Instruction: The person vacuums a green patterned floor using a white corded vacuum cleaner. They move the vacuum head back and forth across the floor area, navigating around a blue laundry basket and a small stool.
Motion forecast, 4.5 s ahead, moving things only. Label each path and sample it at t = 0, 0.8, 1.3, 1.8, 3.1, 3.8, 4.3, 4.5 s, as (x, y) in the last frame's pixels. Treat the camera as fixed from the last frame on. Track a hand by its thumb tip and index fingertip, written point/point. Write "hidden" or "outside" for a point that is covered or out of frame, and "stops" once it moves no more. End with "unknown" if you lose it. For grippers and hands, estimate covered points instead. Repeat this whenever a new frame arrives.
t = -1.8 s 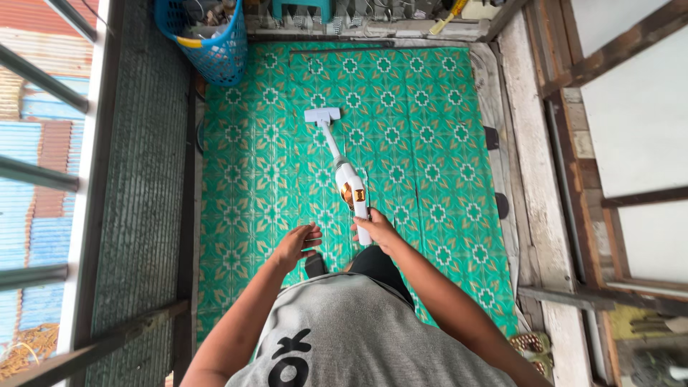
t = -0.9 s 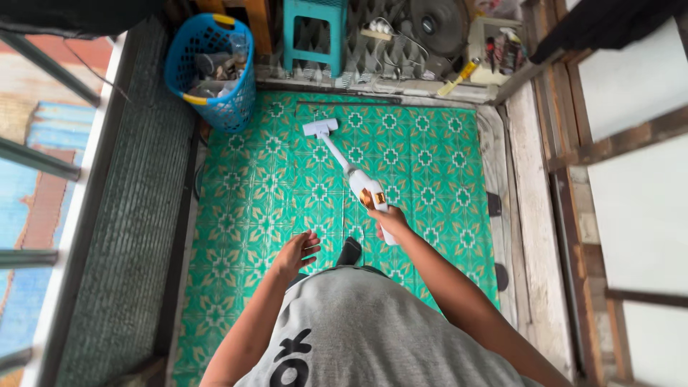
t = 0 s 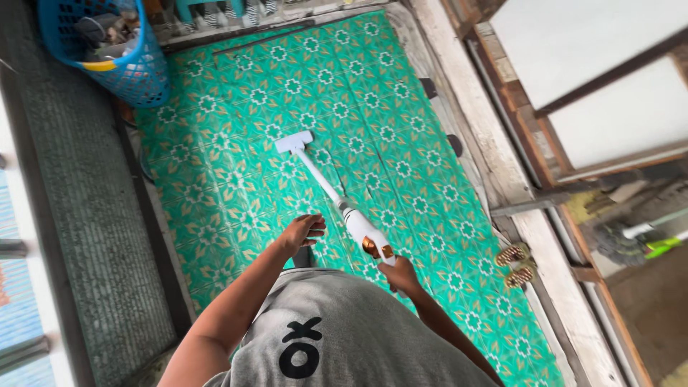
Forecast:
white stick vacuum cleaner: (345, 209) (378, 249) (339, 209) (292, 137) (334, 96) (387, 223) (393, 234) (377, 207)
left hand: (318, 215)/(323, 221) (363, 268)/(365, 276) (322, 248)/(326, 254) (276, 185)/(283, 191) (279, 117)/(286, 123) (327, 282)/(335, 283) (335, 301)/(342, 303) (325, 281)/(331, 282)
right hand: (380, 265)/(385, 270) (413, 319)/(417, 319) (365, 266)/(370, 271) (316, 179)/(323, 183) (376, 133)/(383, 140) (422, 268)/(430, 275) (421, 279)/(430, 286) (400, 249)/(408, 255)

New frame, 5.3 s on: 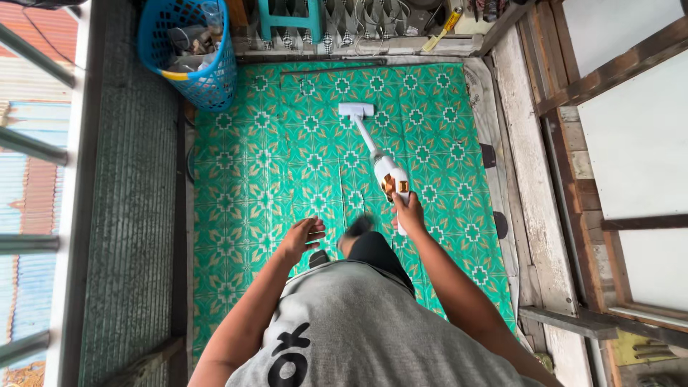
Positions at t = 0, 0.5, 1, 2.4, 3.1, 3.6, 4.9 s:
white stick vacuum cleaner: (378, 158) (384, 75) (396, 75) (447, 327) (437, 280) (415, 190) (428, 125)
left hand: (313, 218)/(320, 223) (321, 134)/(327, 141) (326, 126)/(333, 131) (395, 357)/(398, 362) (384, 335)/(388, 341) (352, 224)/(355, 229) (356, 147)/(361, 154)
right hand: (393, 194)/(399, 199) (398, 101)/(404, 109) (419, 99)/(428, 107) outside (447, 332)/(455, 339) (428, 230)/(435, 240) (455, 157)/(464, 168)

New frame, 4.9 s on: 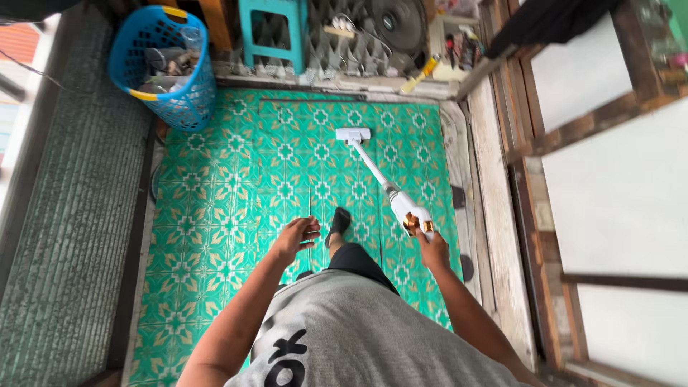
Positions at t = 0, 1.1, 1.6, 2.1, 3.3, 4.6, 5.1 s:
white stick vacuum cleaner: (391, 190) (386, 344) (376, 324) (375, 243) (407, 118) (437, 352) outside
left hand: (309, 217)/(316, 222) (352, 369)/(353, 375) (344, 361)/(346, 368) (324, 292)/(328, 298) (336, 167)/(341, 173) (372, 376)/(376, 380) outside
right hand: (416, 229)/(425, 238) outside (371, 386)/outside (378, 288)/(382, 297) (423, 156)/(432, 166) outside outside

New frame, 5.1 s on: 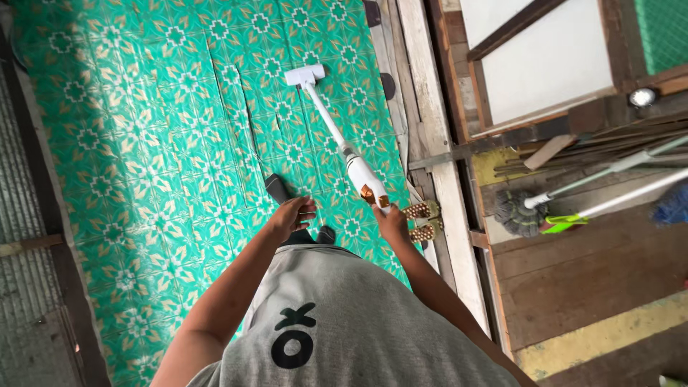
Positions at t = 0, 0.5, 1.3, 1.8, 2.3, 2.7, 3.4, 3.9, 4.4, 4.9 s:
white stick vacuum cleaner: (349, 154) (346, 147) (316, 26) outside outside outside (269, 4) (288, 28) (288, 28) outside
left hand: (307, 197)/(312, 204) (305, 181)/(309, 189) (253, 69)/(261, 78) outside/(223, 8) outside outside (239, 37)/(243, 48) (298, 76)/(318, 54) (296, 84)/(315, 69) outside
right hand: (374, 206)/(385, 211) (366, 201)/(378, 206) (336, 71)/(348, 85) outside outside outside (283, 58)/(292, 72) (302, 88)/(314, 101) (295, 78)/(309, 93) outside/(301, 12)

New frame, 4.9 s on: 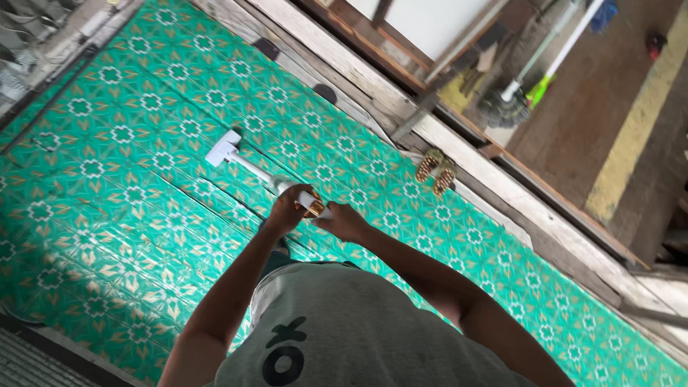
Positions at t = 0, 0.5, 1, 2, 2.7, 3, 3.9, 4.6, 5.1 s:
white stick vacuum cleaner: (279, 186) (274, 188) (312, 221) (237, 180) (99, 95) (91, 82) (221, 188) (360, 301) (371, 317)
left hand: (309, 204)/(310, 186) (308, 216)/(306, 199) (357, 249)/(353, 229) (215, 282)/(214, 279) (119, 235)/(123, 231) (90, 217)/(95, 213) (195, 272)/(194, 269) (399, 322)/(387, 302) (406, 322)/(402, 306)
right hand: (315, 224)/(328, 216) (317, 231)/(323, 225) (365, 266)/(373, 256) (284, 201)/(294, 197) (145, 106)/(148, 94) (112, 75)/(132, 83) (253, 194)/(267, 195) (394, 310)/(400, 304) (428, 347)/(420, 338)

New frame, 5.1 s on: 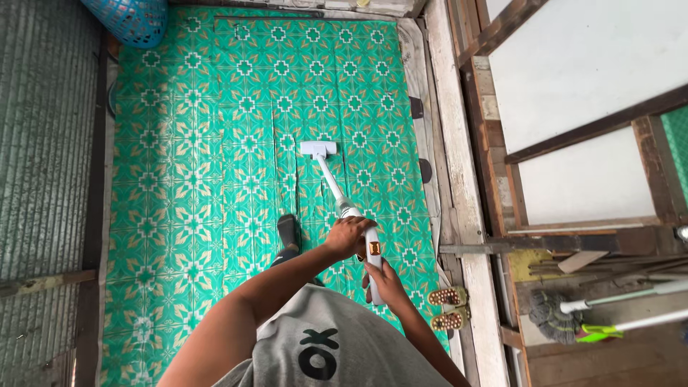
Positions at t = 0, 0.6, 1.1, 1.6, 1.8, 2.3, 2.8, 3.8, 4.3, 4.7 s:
white stick vacuum cleaner: (345, 206) (328, 67) outside outside outside (330, 21) (346, 151) (338, 196) (328, 79) outside
left hand: (365, 242)/(374, 224) (323, 90)/(323, 75) (284, 25)/(284, 23) outside outside (289, 69)/(287, 71) (302, 191)/(302, 189) (292, 234)/(294, 231) (285, 130)/(286, 130) (287, 37)/(289, 40)
right hand: (369, 264)/(366, 262) (343, 107)/(344, 115) (334, 4)/(337, 18) outside outside (348, 59)/(350, 74) (365, 199)/(367, 207) (360, 250)/(362, 258) (348, 116)/(352, 131) (343, 20)/(346, 35)

